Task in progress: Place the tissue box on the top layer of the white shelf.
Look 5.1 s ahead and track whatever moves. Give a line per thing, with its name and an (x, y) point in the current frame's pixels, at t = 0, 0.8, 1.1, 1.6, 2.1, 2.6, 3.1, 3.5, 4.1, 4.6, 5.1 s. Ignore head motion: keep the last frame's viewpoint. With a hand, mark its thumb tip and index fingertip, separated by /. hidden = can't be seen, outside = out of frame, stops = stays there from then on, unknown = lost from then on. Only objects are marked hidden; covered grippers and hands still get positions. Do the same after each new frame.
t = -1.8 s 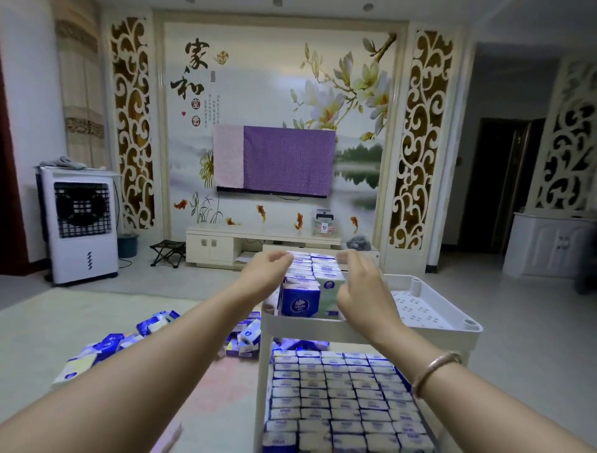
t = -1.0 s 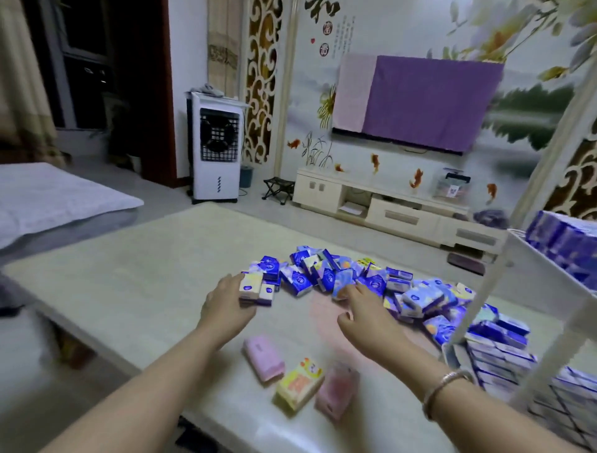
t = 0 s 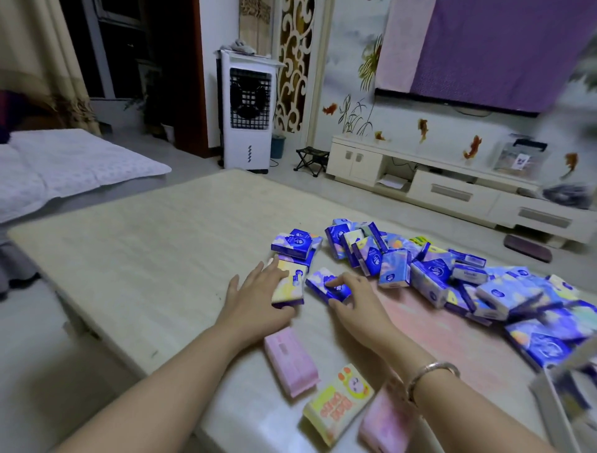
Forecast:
pale yellow tissue pack: (290, 283) (333, 242) (578, 114) hidden hidden hidden hidden hidden hidden hidden hidden
blue and white tissue pack: (328, 286) (385, 284) outside hidden hidden hidden hidden hidden hidden hidden hidden
blue pastel tissue pack: hidden hidden hidden hidden hidden hidden hidden hidden (441, 281) (422, 279) (435, 297)
left hand: (289, 308)/(291, 270) (345, 276)/(328, 246) (594, 219)/(588, 118) unknown
right hand: (331, 299)/(326, 285) (396, 307)/(392, 265) outside unknown

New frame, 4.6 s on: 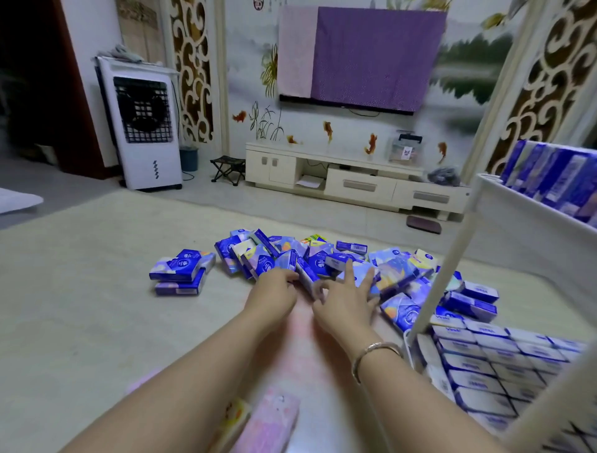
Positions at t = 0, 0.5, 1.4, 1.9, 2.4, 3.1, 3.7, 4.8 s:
blue and white tissue pack: (285, 263) (296, 271) (274, 299) (269, 236) hidden outside outside hidden
blue pastel tissue pack: (309, 277) (319, 293) (310, 313) (307, 266) hidden hidden outside hidden
left hand: (287, 287)/(298, 275) (306, 279)/(286, 267) (265, 280)/(254, 289) (244, 216)/(264, 261) unknown
right hand: (322, 295)/(314, 292) (323, 311)/(314, 280) (311, 320)/(303, 302) (324, 242)/(340, 229) unknown

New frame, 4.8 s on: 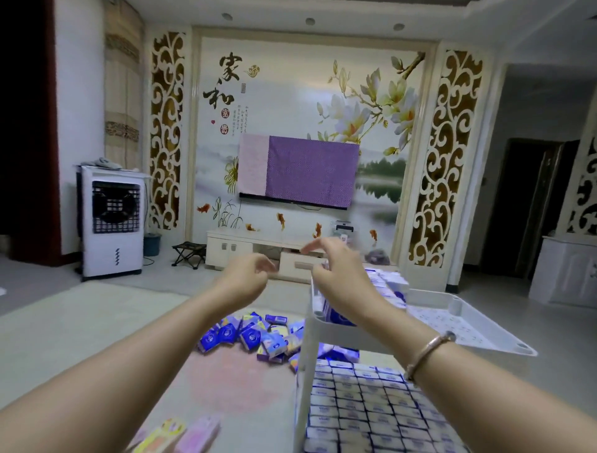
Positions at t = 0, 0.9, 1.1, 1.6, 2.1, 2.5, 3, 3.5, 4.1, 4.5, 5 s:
blue, lilac and yellow tissue pack: hidden (209, 339) (210, 340) (208, 329) (246, 274) (412, 267) (451, 306) (405, 315) (401, 315) hidden hidden
dark blue tissue pack: hidden (224, 329) (223, 332) (229, 331) (273, 260) (429, 254) (460, 286) (405, 292) (401, 293) hidden hidden
left hand: (257, 273)/(276, 269) (209, 335)/(195, 322) (210, 339)/(191, 322) (204, 334)/(203, 299) (242, 292)/(262, 257) (416, 280)/(427, 253) (403, 268)/(394, 254) (376, 289)/(376, 280) (378, 288)/(375, 286) (343, 260)/(348, 263) (108, 351)/(122, 336)
right hand: (320, 262)/(301, 247) (230, 335)/(233, 308) (223, 335)/(227, 307) (235, 327)/(228, 319) (270, 251)/(265, 240) (416, 231)/(398, 232) (443, 299)/(448, 271) (403, 321)/(406, 282) (413, 318)/(409, 317) (407, 288)/(388, 268) (210, 342)/(205, 325)

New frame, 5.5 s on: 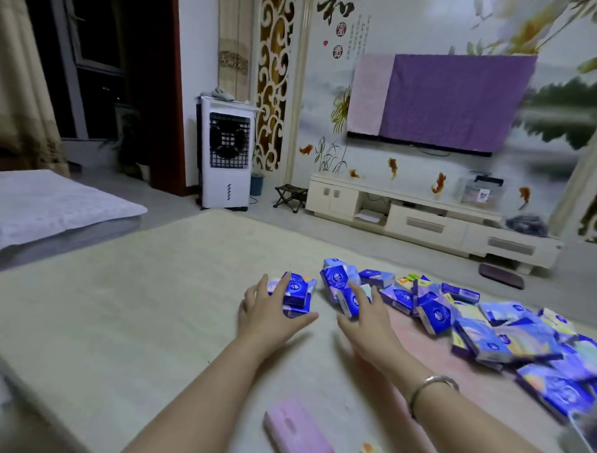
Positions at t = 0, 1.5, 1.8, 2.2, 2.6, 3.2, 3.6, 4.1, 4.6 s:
blue pastel tissue pack: hidden hidden hidden hidden hidden hidden hidden (443, 317) (457, 333)

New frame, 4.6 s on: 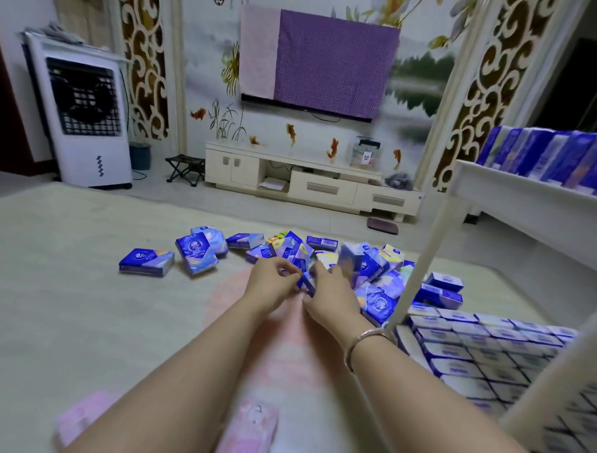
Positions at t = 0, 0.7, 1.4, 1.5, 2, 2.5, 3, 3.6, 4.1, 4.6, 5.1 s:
blue and orange tissue pack: (350, 262) (327, 377) outside outside outside outside outside outside outside outside outside
blue pastel tissue pack: (304, 278) (276, 348) (343, 398) (344, 393) (340, 388) (399, 445) outside outside outside outside outside
blue patterned tissue pack: hidden hidden hidden hidden hidden (376, 397) outside hidden hidden hidden outside
left hand: (296, 275)/(300, 274) (264, 370)/(236, 356) (351, 408)/(332, 382) (350, 412)/(336, 379) (346, 411)/(322, 365) outside/(392, 439) outside outside outside outside outside
right hand: (304, 292)/(313, 266) (323, 379)/(316, 358) outside outside outside outside outside outside outside outside outside

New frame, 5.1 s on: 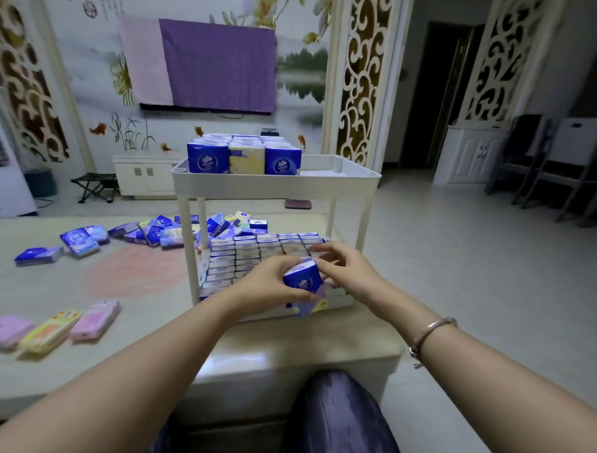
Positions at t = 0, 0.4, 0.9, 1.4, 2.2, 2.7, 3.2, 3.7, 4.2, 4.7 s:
blue pastel tissue pack: (305, 285) (301, 251) (284, 258) (291, 260) (337, 260) (334, 256) hidden hidden hidden hidden
blue patterned tissue pack: (315, 262) (327, 230) (330, 247) hidden hidden hidden hidden hidden hidden hidden
left hand: (317, 297)/(315, 282) (314, 255)/(305, 251) (293, 253)/(288, 258) (303, 252)/(295, 263) (318, 293)/(320, 271) (310, 285)/(319, 269) (310, 284)/(319, 268) (274, 285)/(289, 273) (36, 310)/(67, 300) (36, 281)/(40, 265)
right hand: (315, 258)/(308, 250) (329, 223)/(338, 213) (335, 258)/(340, 242) (304, 250)/(302, 252) (347, 256)/(344, 247) (339, 254)/(342, 246) (346, 266)/(344, 254) (312, 271)/(310, 262) (121, 289)/(127, 289) (116, 264)/(118, 247)

